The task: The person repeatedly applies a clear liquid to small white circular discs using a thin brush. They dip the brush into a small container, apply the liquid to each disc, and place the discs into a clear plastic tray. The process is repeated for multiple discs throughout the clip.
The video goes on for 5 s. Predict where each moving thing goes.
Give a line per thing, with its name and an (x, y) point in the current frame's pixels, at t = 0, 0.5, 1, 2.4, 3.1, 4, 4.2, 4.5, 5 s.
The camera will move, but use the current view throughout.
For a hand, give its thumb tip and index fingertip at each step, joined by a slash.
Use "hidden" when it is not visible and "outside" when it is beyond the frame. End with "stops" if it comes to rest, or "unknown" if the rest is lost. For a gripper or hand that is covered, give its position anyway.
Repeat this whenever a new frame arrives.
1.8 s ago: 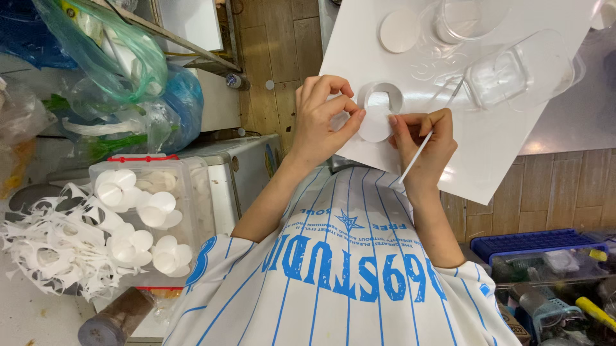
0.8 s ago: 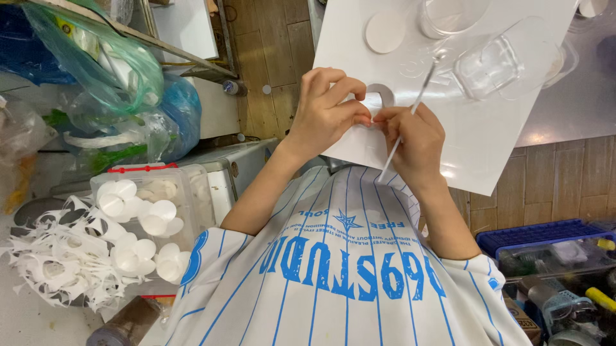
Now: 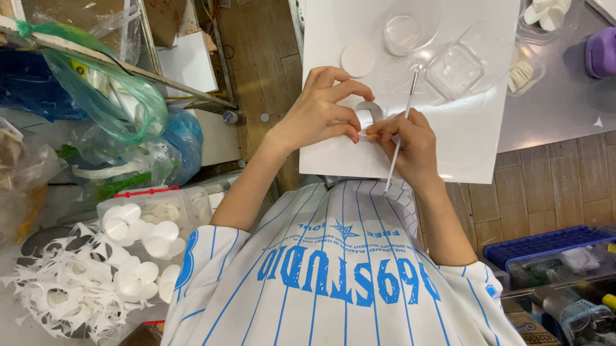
thin white brush: (401, 131) (414, 141) (440, 138) (487, 147) (417, 179) (408, 142) (407, 128) (403, 122) (403, 123)
white ring-shaped mold: (366, 119) (366, 119) (366, 119) (366, 119) (369, 116) (359, 104) stops
white paper disc: (358, 59) (359, 56) (391, 118) (331, 130) (339, 138) (361, 138) (358, 128) (357, 124) (355, 123)
left hand: (355, 145)/(357, 127) (361, 82)/(358, 39) (388, 141)/(397, 92) (327, 122)/(346, 118) (336, 132)/(353, 125) (362, 141)/(349, 140) (350, 127)/(341, 133) (348, 121)/(338, 130) (347, 121)/(336, 129)
right hand: (377, 136)/(387, 143) (378, 143)/(390, 143) (406, 127)/(429, 135) (467, 114)/(458, 115) (412, 174)/(406, 161) (377, 138)/(405, 142) (374, 125)/(401, 125) (374, 113)/(396, 119) (373, 113)/(396, 121)

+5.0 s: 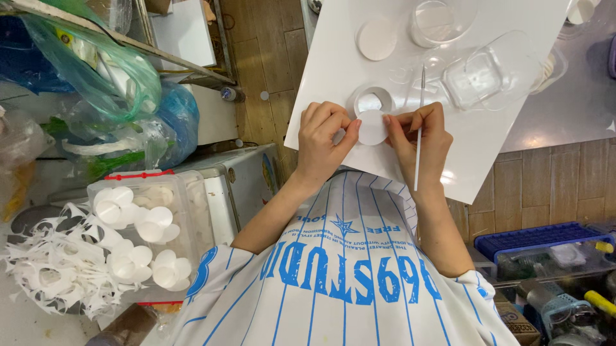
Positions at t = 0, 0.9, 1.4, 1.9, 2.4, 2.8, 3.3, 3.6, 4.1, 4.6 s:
thin white brush: (420, 128) (404, 121) (463, 132) (549, 107) (431, 179) (427, 179) (449, 168) (449, 168) (437, 129) (423, 123)
white ring-shaped mold: (372, 104) (372, 104) (373, 113) (373, 117) (373, 114) (373, 114) (373, 113) (373, 113) (373, 113) (371, 104)
white paper disc: (376, 39) (376, 39) (376, 39) (376, 39) (376, 39) (376, 39) (377, 51) (378, 52) (385, 132) (366, 135)
left hand: (360, 123)/(348, 130) (375, 126)/(367, 118) (366, 133)/(362, 120) (368, 137)/(363, 128) (368, 136)/(360, 127) (368, 137)/(361, 127) (381, 75)/(372, 24) (382, 74)/(377, 24) (388, 152)/(374, 109) (356, 125)/(350, 117)
right hand: (388, 115)/(413, 126) (393, 125)/(396, 127) (434, 134)/(444, 127) (524, 86)/(522, 89) (422, 170)/(419, 163) (417, 173)/(413, 169) (439, 165)/(440, 143) (449, 166)/(445, 142) (404, 131)/(411, 119) (385, 130)/(394, 116)

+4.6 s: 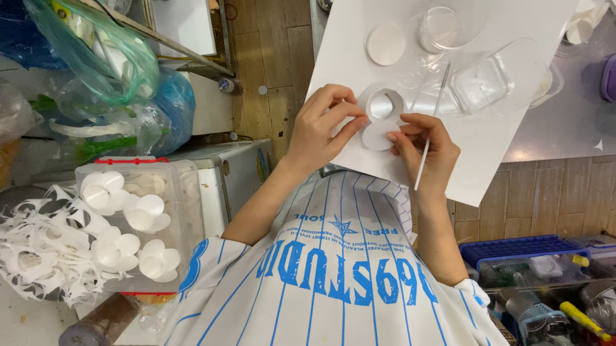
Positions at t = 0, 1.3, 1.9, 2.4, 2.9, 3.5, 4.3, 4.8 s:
thin white brush: (432, 127) (442, 113) (427, 111) (557, 121) (561, 121) (439, 174) (462, 173) (450, 173)
white paper disc: (380, 135) (390, 124) (388, 126) hidden hidden hidden hidden hidden
left hand: (366, 124)/(361, 116) (386, 131)/(379, 124) (383, 129)/(374, 118) (391, 130)/(384, 124) (389, 129)/(383, 124) (384, 126)/(377, 121) (382, 96)/(384, 71) (399, 66)/(400, 18)
right hand: (393, 131)/(403, 118) (392, 123)/(419, 132) (400, 130)/(409, 137) (572, 102)/(535, 101) (586, 105)/(539, 92) (423, 157)/(425, 151) (450, 156)/(457, 151) (440, 156)/(444, 149)

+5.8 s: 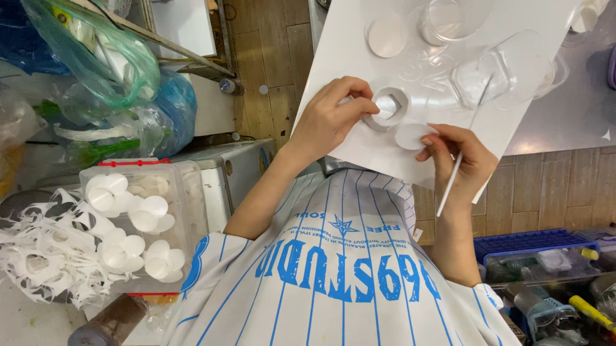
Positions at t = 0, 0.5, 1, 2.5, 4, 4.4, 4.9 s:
thin white brush: (464, 146) (431, 134) (431, 134) (492, 129) (465, 161) (456, 159) (471, 160)
white paper disc: (414, 136) (382, 126) (383, 127) hidden hidden hidden hidden
left hand: (366, 116)/(370, 108) (372, 115)/(362, 119) (373, 113)/(361, 120) (388, 134)/(380, 119) (383, 115)/(383, 103) (398, 63)/(388, 12) (398, 58)/(393, 10)
right hand: (426, 132)/(433, 126) (399, 119)/(424, 132) (397, 117)/(422, 132) (464, 127)/(474, 102) (458, 143)/(459, 131) (447, 145)/(448, 130) (469, 153)/(458, 131)

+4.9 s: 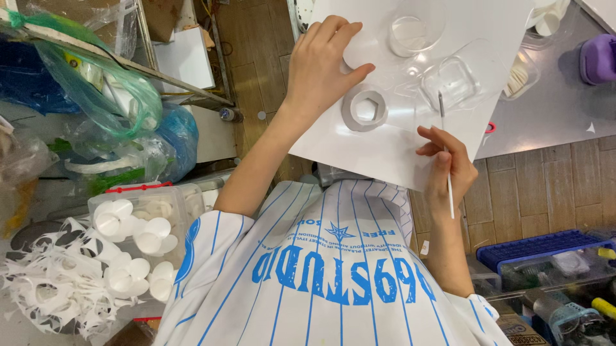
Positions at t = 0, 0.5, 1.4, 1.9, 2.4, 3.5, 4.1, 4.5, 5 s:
thin white brush: (447, 155) (429, 142) (418, 117) (416, 114) (417, 114) (409, 119) (517, 73) (518, 135) (422, 177)
white paper disc: (362, 50) (384, 141) (368, 128) (368, 127) (369, 127) (373, 127) hidden hidden hidden
left hand: (370, 68)/(359, 26) (380, 151)/(373, 114) (357, 125)/(349, 131) (357, 125)/(349, 133) (358, 125)/(349, 133) (370, 130)/(361, 122) (371, 138)/(364, 132) (366, 136)/(360, 129) (366, 135)/(359, 129)
right hand: (442, 148)/(433, 129) (400, 140)/(404, 130) (385, 113)/(409, 121) (384, 109)/(406, 119) (383, 111)/(406, 119) (384, 130)/(389, 130) (491, 67)/(490, 71) (480, 108)/(491, 110) (404, 165)/(411, 164)

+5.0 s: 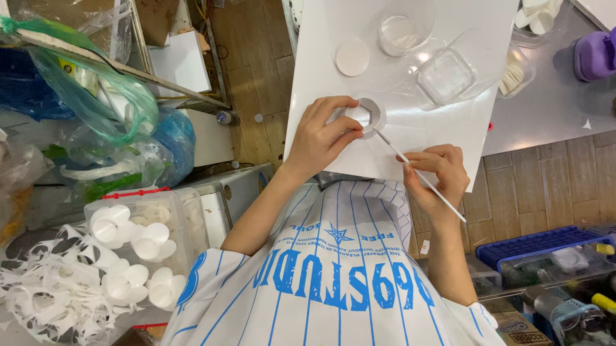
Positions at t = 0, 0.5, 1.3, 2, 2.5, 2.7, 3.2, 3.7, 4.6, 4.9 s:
thin white brush: (420, 175) (421, 175) (440, 168) (436, 142) (412, 134) (414, 130) (411, 127) stops
white paper disc: (352, 58) (352, 58) (357, 51) (393, 135) (369, 137) (364, 135) stops
left hand: (362, 134)/(355, 128) (366, 132)/(358, 124) (366, 71)/(356, 31) (393, 159)/(385, 112) (357, 133)/(346, 131) (352, 127)/(342, 132) (349, 125)/(341, 132) (351, 126)/(341, 133) (352, 127)/(343, 127) (354, 126)/(343, 127)
right hand: (401, 163)/(408, 163) (401, 165)/(409, 168) (430, 156)/(437, 156) (402, 139)/(417, 126) (384, 135)/(392, 124) (377, 122)/(401, 129) (377, 120)/(400, 132) (377, 119)/(400, 130) (375, 120)/(395, 128) (374, 121)/(395, 127)

